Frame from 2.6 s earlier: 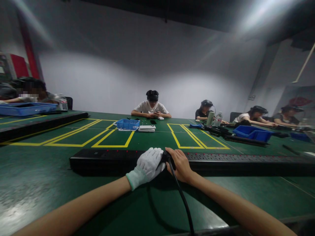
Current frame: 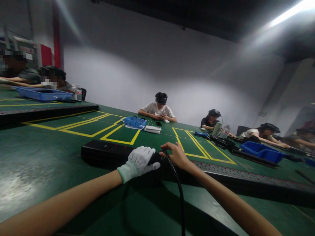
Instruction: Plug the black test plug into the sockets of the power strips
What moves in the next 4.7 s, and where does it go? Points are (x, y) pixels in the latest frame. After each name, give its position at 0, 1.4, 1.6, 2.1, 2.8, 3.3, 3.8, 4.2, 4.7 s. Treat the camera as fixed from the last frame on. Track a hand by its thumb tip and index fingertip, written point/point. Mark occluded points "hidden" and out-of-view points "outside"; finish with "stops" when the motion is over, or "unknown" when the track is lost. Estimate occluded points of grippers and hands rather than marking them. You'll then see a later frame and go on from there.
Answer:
black test plug with cable: (163, 151) (165, 158) (165, 158) (172, 159) (181, 160) (179, 159) stops
long black power strip: (198, 172) (198, 172) (198, 172) (203, 174) (214, 176) stops
left hand: (158, 163)/(154, 152) (158, 163)/(155, 151) (159, 163)/(155, 151) (168, 166)/(161, 154) (178, 165)/(173, 156) (177, 166)/(175, 157) stops
right hand: (161, 152)/(162, 147) (165, 164)/(169, 152) (166, 165)/(169, 153) (173, 166)/(176, 151) (182, 166)/(182, 148) (179, 160)/(173, 154) (179, 160)/(174, 157) stops

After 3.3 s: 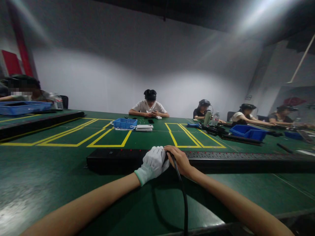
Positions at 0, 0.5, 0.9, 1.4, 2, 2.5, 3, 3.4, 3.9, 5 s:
black test plug with cable: (169, 153) (168, 154) (169, 154) (168, 153) (169, 154) (169, 154) (169, 154) (168, 154) (186, 121) (160, 150)
left hand: (167, 160)/(166, 152) (168, 161)/(167, 151) (167, 161)/(167, 152) (167, 162)/(167, 150) (167, 162)/(167, 148) (167, 162)/(167, 149) (167, 162)/(167, 149) (167, 162)/(167, 150) (163, 163)/(163, 149) (150, 160)/(148, 149)
right hand: (168, 154)/(163, 149) (169, 154)/(164, 152) (168, 155)/(164, 152) (169, 155)/(164, 152) (169, 155)/(163, 150) (169, 155)/(163, 150) (169, 154)/(163, 151) (169, 154)/(163, 151) (184, 122)/(181, 114) (159, 151)/(153, 148)

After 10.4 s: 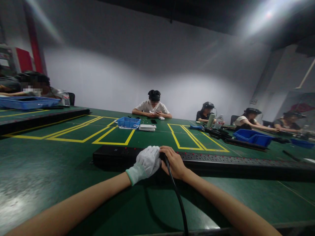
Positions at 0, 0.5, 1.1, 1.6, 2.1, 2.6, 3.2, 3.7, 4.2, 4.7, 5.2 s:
right hand: (164, 161)/(159, 152) (164, 161)/(159, 153) (165, 163)/(160, 153) (165, 163)/(159, 153) (164, 162)/(159, 153) (164, 163)/(159, 153) (164, 166)/(159, 154) stops

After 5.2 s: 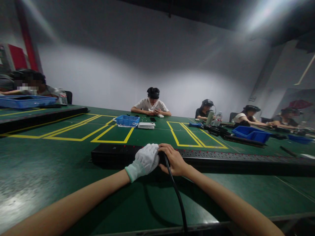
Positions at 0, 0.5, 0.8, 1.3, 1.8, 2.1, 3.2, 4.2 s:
black test plug with cable: (162, 155) (162, 154) (162, 154) (162, 154) (161, 153) (162, 153) (156, 143) (152, 151)
left hand: (157, 156)/(160, 147) (157, 156)/(160, 148) (157, 155)/(160, 148) (157, 156)/(159, 148) (157, 157)/(160, 148) (158, 157)/(160, 148) (150, 156)/(147, 148) (153, 157)/(150, 148)

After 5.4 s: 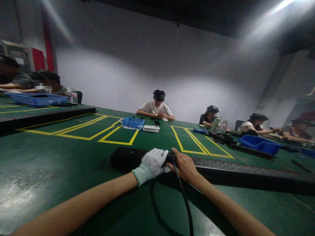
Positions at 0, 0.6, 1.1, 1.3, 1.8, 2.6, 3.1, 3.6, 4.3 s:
right hand: (168, 163)/(172, 149) (170, 161)/(171, 151) (171, 160)/(171, 151) stops

